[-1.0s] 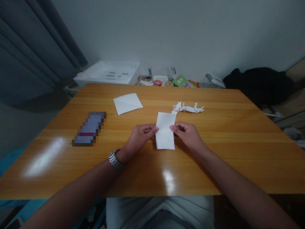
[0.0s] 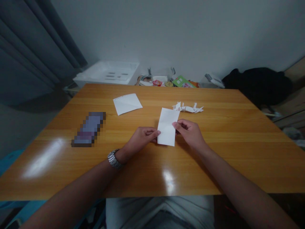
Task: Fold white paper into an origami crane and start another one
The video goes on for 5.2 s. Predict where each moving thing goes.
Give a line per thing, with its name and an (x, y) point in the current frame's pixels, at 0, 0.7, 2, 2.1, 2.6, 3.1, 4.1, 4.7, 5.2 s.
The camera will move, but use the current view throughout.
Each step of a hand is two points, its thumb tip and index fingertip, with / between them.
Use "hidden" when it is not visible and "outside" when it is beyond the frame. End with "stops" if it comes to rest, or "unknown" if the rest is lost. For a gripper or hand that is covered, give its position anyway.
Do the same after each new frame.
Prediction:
folded white paper: (168, 127) (169, 125) (166, 129) (166, 129) (168, 127) (166, 128) (160, 128) (161, 129) (163, 133)
left hand: (162, 133)/(162, 137) (163, 136)/(161, 140) (160, 131)/(157, 138) (161, 131)/(158, 138) (165, 141)/(165, 131) (164, 141)/(166, 139) (161, 141)/(161, 136) (158, 138)/(156, 138) (159, 136)/(158, 133)
right hand: (173, 124)/(174, 128) (176, 121)/(176, 126) (172, 125)/(173, 129) (172, 125)/(172, 129) (173, 123)/(173, 127) (171, 124)/(170, 129) (167, 137)/(161, 136) (168, 133)/(166, 135) (167, 131)/(168, 134)

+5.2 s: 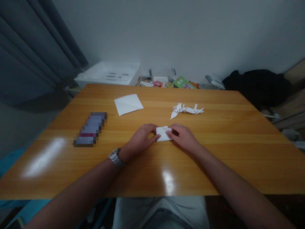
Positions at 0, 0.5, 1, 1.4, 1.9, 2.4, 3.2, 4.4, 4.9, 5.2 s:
left hand: (160, 136)/(158, 134) (158, 136)/(158, 129) (158, 131)/(159, 131) (159, 131)/(158, 128) (160, 131)/(158, 128) (160, 130)/(158, 127) (160, 130)/(156, 129) (161, 132)/(159, 132) stops
right hand: (168, 132)/(169, 134) (166, 134)/(164, 128) (167, 135)/(166, 133) (168, 131)/(167, 133) (168, 131)/(165, 130) (169, 132)/(164, 128) (168, 132)/(165, 131) (168, 132)/(167, 135) (166, 134)/(164, 135) (167, 134)/(166, 138)

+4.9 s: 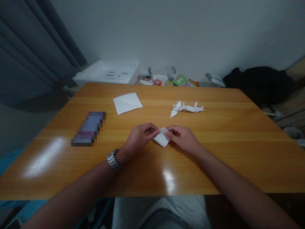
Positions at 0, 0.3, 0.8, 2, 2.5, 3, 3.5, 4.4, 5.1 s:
left hand: (160, 132)/(158, 133) (160, 133)/(159, 132) (160, 129)/(158, 127) (158, 126)/(155, 129) (158, 127)/(155, 129) (157, 125)/(156, 128) (159, 130)/(157, 133) stops
right hand: (166, 133)/(164, 134) (166, 133)/(166, 137) (169, 129)/(169, 132) (167, 128)/(168, 132) (168, 130)/(165, 127) (168, 128)/(166, 130) (165, 135)/(162, 133) (167, 132)/(165, 134) (168, 130)/(167, 131)

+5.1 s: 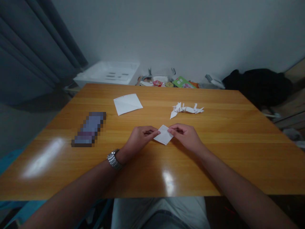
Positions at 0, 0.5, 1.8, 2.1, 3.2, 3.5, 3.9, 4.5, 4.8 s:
folded white paper: (163, 135) (164, 137) (166, 137) (167, 142) (166, 145) (166, 145) (164, 146) (163, 146) (161, 141)
left hand: (159, 133)/(159, 134) (159, 132)/(158, 135) (160, 134)/(160, 138) (161, 137)/(162, 141) (161, 138)/(161, 139) (161, 139)/(161, 140) (161, 137)/(161, 138) (161, 136)/(160, 137) (159, 131)/(157, 133)
right hand: (168, 130)/(167, 132) (168, 131)/(166, 132) (169, 130)/(167, 131) (167, 132)/(166, 133) (165, 134)/(165, 136) (166, 134)/(165, 137) (165, 134)/(163, 137) (165, 135)/(164, 138) (166, 133)/(165, 136)

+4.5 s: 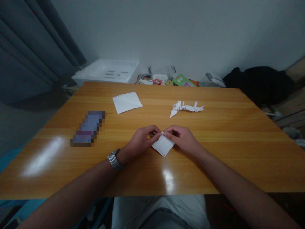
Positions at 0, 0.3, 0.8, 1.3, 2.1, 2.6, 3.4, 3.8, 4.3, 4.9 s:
folded white paper: (163, 145) (161, 139) (160, 139) (160, 137) (162, 137) (162, 137) (159, 134) (159, 134) (159, 134) (160, 136)
left hand: (161, 134)/(160, 136) (158, 130)/(156, 132) (158, 129)/(157, 130) (156, 129)/(156, 129) (159, 140)/(163, 130) (157, 141)/(162, 131) (156, 139)/(159, 130) (155, 139)/(156, 128) (156, 136)/(157, 128) (156, 137)/(156, 119)
right hand: (165, 134)/(164, 136) (166, 132)/(165, 134) (166, 133)/(165, 136) (168, 131)/(166, 132) (168, 130)/(166, 130) (168, 132)/(163, 131) (168, 138)/(163, 135) (169, 138)/(164, 135) (168, 138)/(162, 135) (169, 131)/(168, 132)

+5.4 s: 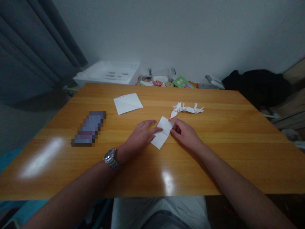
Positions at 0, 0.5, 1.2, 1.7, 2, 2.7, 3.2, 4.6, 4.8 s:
left hand: (153, 136)/(161, 130) (157, 141)/(161, 133) (156, 136)/(156, 130) (156, 135)/(156, 131) (158, 140)/(160, 134) (162, 148)/(166, 142) stops
right hand: (172, 131)/(169, 122) (170, 133)/(166, 131) (169, 139)/(163, 135) (170, 138)/(165, 135) (171, 132)/(169, 132) (170, 129)/(170, 130) stops

